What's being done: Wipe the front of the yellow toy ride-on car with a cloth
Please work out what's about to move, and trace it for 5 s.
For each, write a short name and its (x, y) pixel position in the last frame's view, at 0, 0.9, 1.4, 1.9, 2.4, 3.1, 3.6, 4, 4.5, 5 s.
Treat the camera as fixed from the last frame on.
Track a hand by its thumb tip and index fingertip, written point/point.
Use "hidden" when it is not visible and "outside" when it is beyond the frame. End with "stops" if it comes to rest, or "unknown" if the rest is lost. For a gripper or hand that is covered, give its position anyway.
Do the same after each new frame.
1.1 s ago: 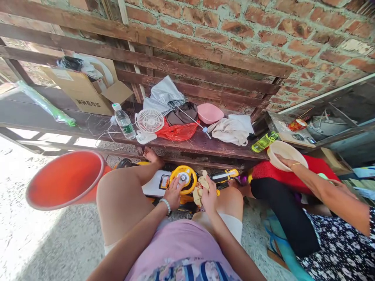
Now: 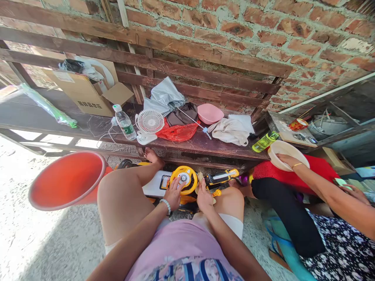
beige patterned cloth: (202, 184) (194, 196) (202, 198) (202, 196) (202, 193) (221, 182) (232, 175) (222, 170) (238, 178) (245, 187)
right hand: (200, 191)/(199, 182) (194, 200)/(190, 194) (201, 195)/(203, 189) (193, 201)/(192, 190) (201, 190)/(198, 180) (201, 178)/(196, 177) (232, 174)/(229, 173) (212, 174)/(209, 173) (225, 173)/(222, 174) (243, 176)/(241, 173)

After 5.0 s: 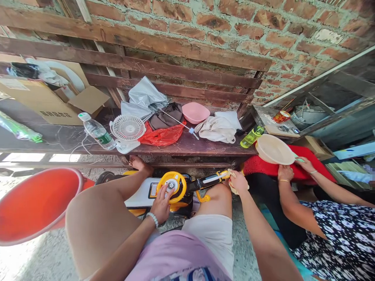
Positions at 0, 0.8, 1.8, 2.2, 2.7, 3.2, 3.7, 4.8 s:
beige patterned cloth: (235, 186) (226, 181) (216, 179) (218, 180) (200, 185) (202, 181) (207, 177) (204, 181)
right hand: (232, 175)/(231, 172) (220, 175)/(220, 173) (205, 180)/(203, 181) (214, 175)/(212, 175) (200, 179)/(196, 174) (198, 175)/(199, 177) (205, 171)/(205, 170) (202, 177)/(200, 174)

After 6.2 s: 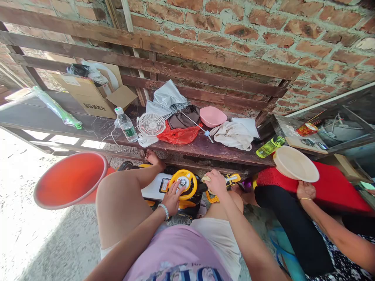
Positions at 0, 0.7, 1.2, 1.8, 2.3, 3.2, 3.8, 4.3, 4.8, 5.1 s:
beige patterned cloth: (207, 181) (214, 182) (232, 186) (217, 184) (222, 187) (211, 183) (214, 184) (236, 184) (224, 192) (239, 189)
right hand: (206, 179)/(206, 177) (211, 174)/(212, 175) (232, 178)/(233, 179) (219, 185)/(215, 181) (223, 182)/(221, 179) (210, 175)/(209, 176) (214, 181)/(212, 178) (237, 178)/(236, 173) (225, 186)/(222, 179) (242, 182)/(240, 177)

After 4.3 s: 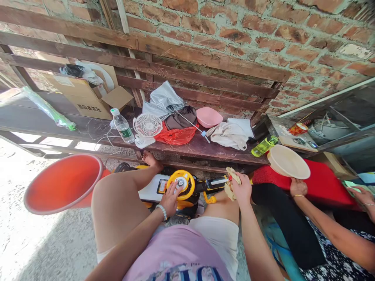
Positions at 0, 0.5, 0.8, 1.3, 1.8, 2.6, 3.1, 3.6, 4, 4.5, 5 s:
beige patterned cloth: (231, 183) (221, 192) (235, 187) (236, 183) (214, 188) (215, 192) (198, 196) (177, 202) (187, 192) (188, 182) (123, 169)
left hand: (175, 202)/(182, 188) (172, 202)/(181, 188) (172, 202)/(181, 188) (174, 202)/(181, 188) (175, 201)/(182, 188) (174, 202)/(182, 188) (183, 199)/(184, 187) (168, 188)/(168, 189) (180, 196)/(183, 187) (180, 203)/(184, 194) (119, 175)/(124, 159)
right hand: (232, 177)/(232, 172) (222, 185)/(219, 179) (237, 181)/(236, 176) (232, 182)/(231, 175) (215, 186)/(213, 183) (213, 191)/(206, 184) unknown

